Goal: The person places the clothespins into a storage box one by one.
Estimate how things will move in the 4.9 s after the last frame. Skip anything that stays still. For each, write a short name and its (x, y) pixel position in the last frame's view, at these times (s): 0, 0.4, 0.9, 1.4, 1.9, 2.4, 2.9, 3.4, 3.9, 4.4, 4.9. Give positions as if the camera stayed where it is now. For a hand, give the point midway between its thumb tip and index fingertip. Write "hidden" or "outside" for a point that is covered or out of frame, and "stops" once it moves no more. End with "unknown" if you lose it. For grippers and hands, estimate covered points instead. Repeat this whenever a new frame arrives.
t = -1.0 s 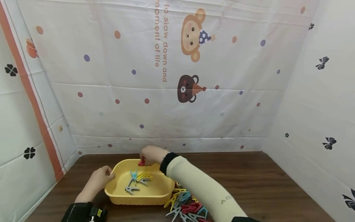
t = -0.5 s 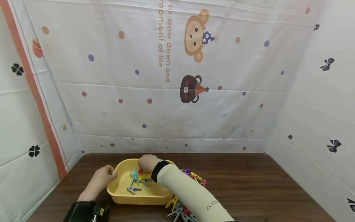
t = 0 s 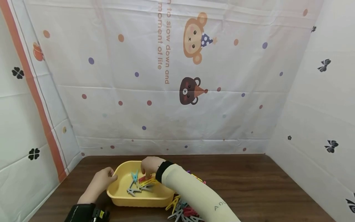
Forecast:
grey clothespin: (220, 214) (220, 214) (220, 214) (220, 214) (218, 214) (218, 214) (217, 214) (202, 183) (163, 162) (146, 156) hidden
right hand: (145, 179) (154, 168) (186, 164) (208, 193) (219, 219) (218, 218) (219, 217) (203, 187) (164, 166) (149, 161) (147, 173)

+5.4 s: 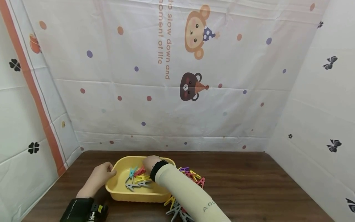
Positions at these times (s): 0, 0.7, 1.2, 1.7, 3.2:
right hand: (150, 172) (150, 170) (175, 168) (202, 219) outside

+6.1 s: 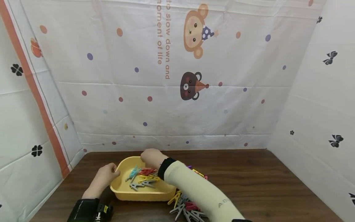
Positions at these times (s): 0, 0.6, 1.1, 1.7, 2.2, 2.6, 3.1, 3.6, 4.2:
teal clothespin: hidden (207, 206) (208, 206) (208, 207) (204, 191) (185, 165) (155, 147) (138, 165) (136, 177)
right hand: (146, 166) (190, 168) (211, 208) (212, 212) (205, 197) (186, 170) (157, 151) (144, 165) (139, 174)

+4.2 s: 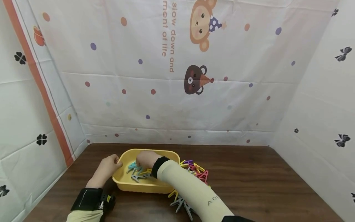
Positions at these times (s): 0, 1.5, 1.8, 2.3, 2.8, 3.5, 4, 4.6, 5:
grey clothespin: (199, 208) (199, 208) (199, 208) (197, 208) (197, 207) (159, 160) (139, 162) (138, 169) (141, 170)
right hand: (141, 167) (191, 189) (199, 210) (202, 216) (204, 214) (164, 163) (145, 161) (142, 166) (141, 162)

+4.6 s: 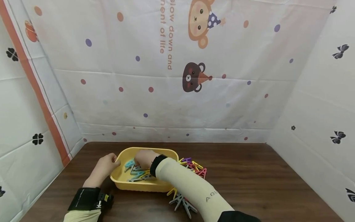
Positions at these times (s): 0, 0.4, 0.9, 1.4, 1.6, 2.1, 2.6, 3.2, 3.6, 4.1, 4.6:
grey clothespin: (189, 208) (189, 208) (189, 208) (189, 208) (189, 208) (188, 206) (188, 204) (176, 179) (149, 154) hidden hidden
right hand: (140, 165) (139, 161) (177, 178) (193, 209) (192, 213) (191, 213) (195, 212) (179, 183) (153, 158) (145, 166) (139, 165)

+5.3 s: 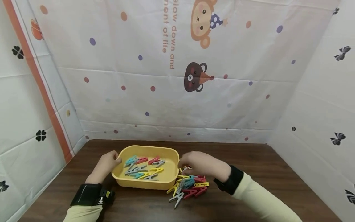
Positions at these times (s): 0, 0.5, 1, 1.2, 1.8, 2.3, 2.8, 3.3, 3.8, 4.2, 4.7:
yellow clothespin: (202, 184) (202, 184) (199, 184) (198, 183) (195, 182) (198, 172) (161, 146) (149, 157) (139, 167) (142, 165) (142, 165)
right hand: (181, 173) (203, 187) (202, 188) (202, 188) (202, 188) (205, 177) (166, 152) (146, 163) (139, 168) (142, 156) (160, 142)

